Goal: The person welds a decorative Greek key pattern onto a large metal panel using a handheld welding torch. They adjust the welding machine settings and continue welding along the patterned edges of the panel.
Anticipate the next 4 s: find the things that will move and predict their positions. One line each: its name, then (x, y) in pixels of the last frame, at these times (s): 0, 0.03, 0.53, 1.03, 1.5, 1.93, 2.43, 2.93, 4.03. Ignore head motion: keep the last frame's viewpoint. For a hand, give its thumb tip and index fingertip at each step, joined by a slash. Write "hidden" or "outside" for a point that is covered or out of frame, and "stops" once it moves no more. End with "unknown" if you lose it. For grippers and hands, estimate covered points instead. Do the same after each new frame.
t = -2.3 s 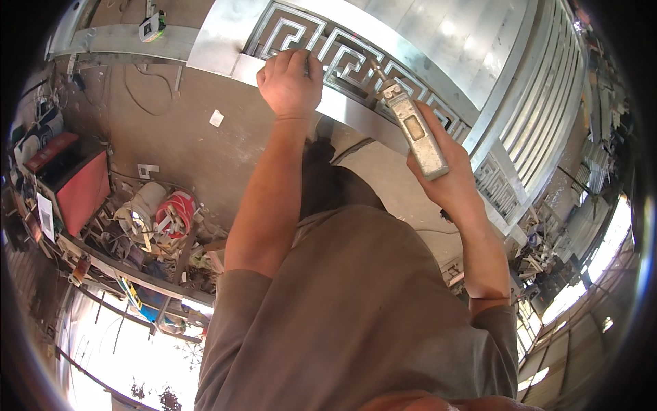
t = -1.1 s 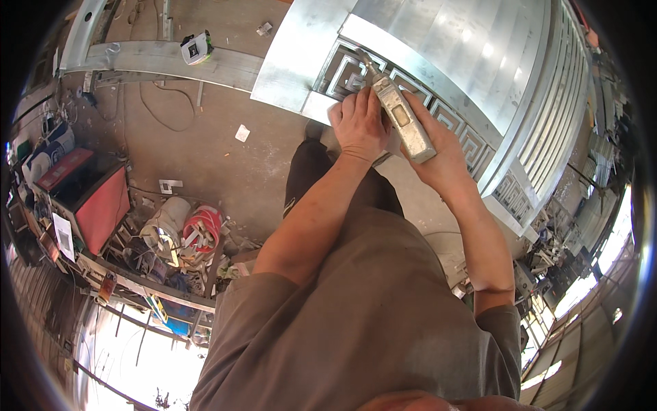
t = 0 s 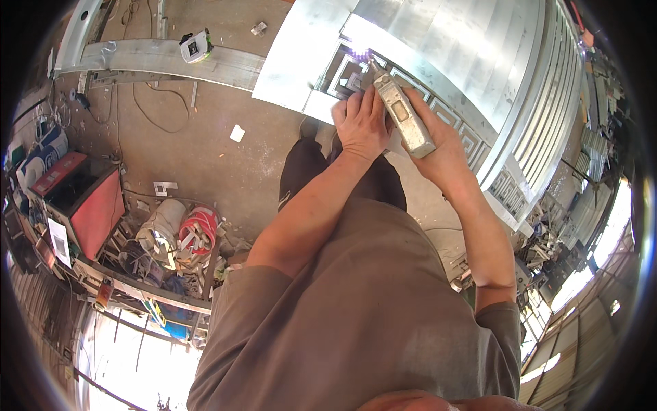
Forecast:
silver welding torch with red handle: (402, 114) (402, 114) (400, 114) (404, 117) (411, 121) (410, 117) (410, 118) (413, 118) (415, 124)

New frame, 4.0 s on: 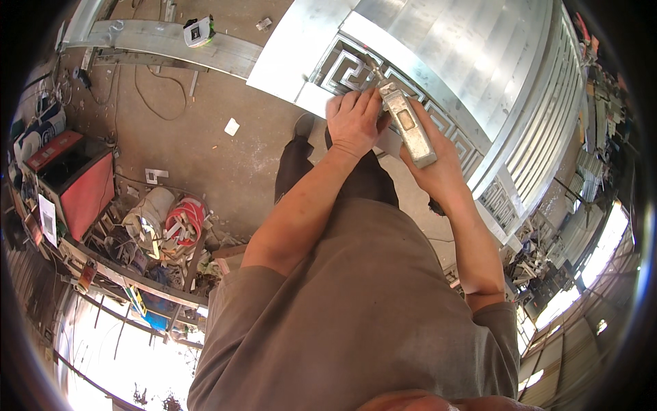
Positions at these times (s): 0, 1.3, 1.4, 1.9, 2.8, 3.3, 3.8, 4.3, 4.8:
silver welding torch with red handle: (407, 122) (401, 110) (401, 110) (403, 111) (409, 120) (408, 115) stops

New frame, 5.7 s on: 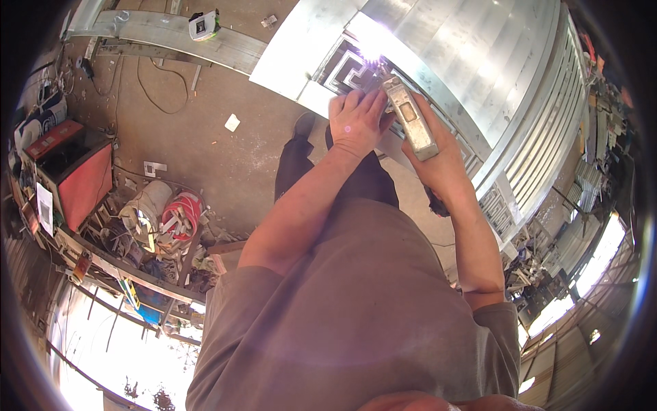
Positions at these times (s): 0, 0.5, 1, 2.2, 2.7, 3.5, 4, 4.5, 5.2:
silver welding torch with red handle: (409, 117) (417, 132) (456, 152) (355, 124) (359, 120) stops
left hand: (390, 116)/(383, 90) (388, 116)/(386, 93) (381, 192)/(402, 157) (311, 251)/(299, 239) (308, 247)/(295, 236) (310, 250)/(297, 242) (311, 251)/(300, 240) (314, 250)/(303, 241) (317, 251)/(306, 241)
right hand: (403, 141)/(414, 91) (409, 160)/(421, 109) (433, 182)/(448, 143) (349, 143)/(346, 132) (351, 134)/(346, 131) (350, 135)/(346, 132) (347, 133)/(344, 128) (344, 131)/(343, 117) (345, 132)/(344, 121)

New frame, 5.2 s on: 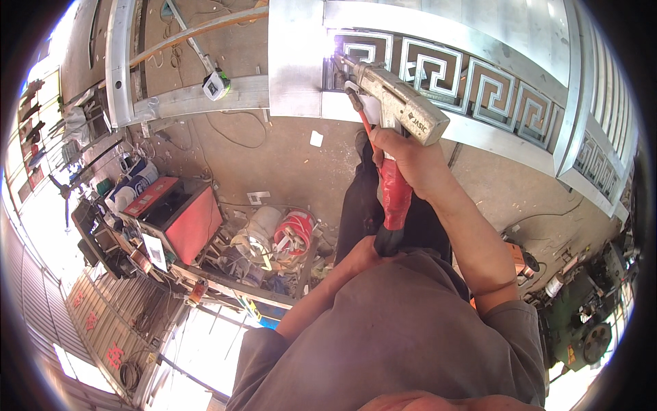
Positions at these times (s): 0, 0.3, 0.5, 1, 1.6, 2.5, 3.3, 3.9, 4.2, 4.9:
silver welding torch with red handle: (396, 107) (395, 110) (395, 111) (396, 117) (396, 119) (402, 120) (402, 104) (401, 99) (400, 103) (403, 117)
right hand: (374, 133)/(372, 119) (372, 137)/(372, 124) (371, 140)/(372, 127) (375, 149)/(375, 139) (374, 151)/(373, 142) (375, 154)/(376, 142) (377, 136)/(376, 125) (376, 134)/(376, 130) (375, 139)/(374, 133) (377, 150)/(378, 142)

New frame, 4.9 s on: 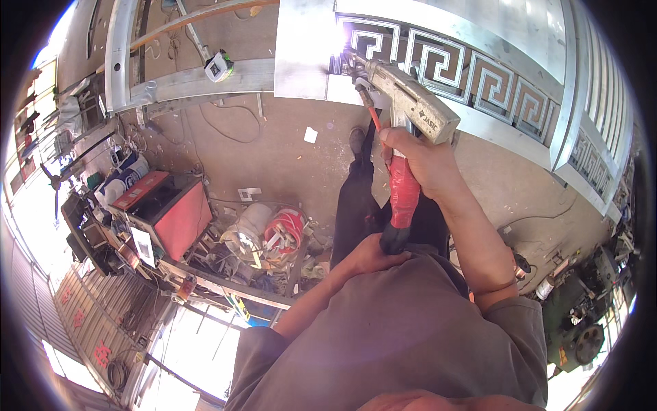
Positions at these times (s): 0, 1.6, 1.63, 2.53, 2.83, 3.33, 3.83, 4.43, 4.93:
silver welding torch with red handle: (407, 105) (483, 123) (496, 126) (444, 44) (426, 51) stops
left hand: (407, 258)/(397, 251) (415, 260)/(411, 238) (417, 260)/(416, 235) (453, 206)/(444, 193) (445, 210)/(444, 200) (445, 210)/(444, 201) (459, 204)/(452, 194) stops
right hand: (384, 131)/(384, 125) (461, 160)/(444, 137) (477, 175)/(456, 144) (448, 29)/(447, 50) (424, 31)/(425, 49) (418, 37)/(419, 51) (415, 44)/(411, 47) stops

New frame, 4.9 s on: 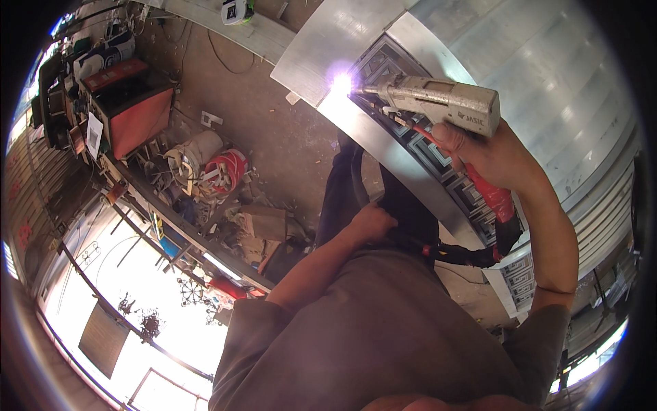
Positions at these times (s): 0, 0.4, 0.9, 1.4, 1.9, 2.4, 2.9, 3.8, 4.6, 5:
silver welding torch with red handle: (442, 107) (463, 109) (459, 122) (484, 193) (467, 215) (507, 246) (491, 169) (476, 149) (470, 154) (470, 157)
left hand: (385, 238)/(387, 229) (381, 237)/(383, 230) (375, 234)/(378, 228) (374, 227)/(375, 219) (368, 234)/(376, 223) (379, 238)/(393, 224) (357, 140)/(359, 132) (361, 154)/(356, 147) (362, 155)/(357, 148) (363, 156)/(361, 146)
right hand: (435, 128)/(432, 111) (456, 129)/(450, 122) (451, 146)/(451, 132) (469, 219)/(493, 170) (450, 246)/(481, 214) (479, 265)/(486, 252) (485, 206)/(482, 172) (475, 181)/(465, 150) (469, 191)/(463, 156) (466, 191)/(460, 154)

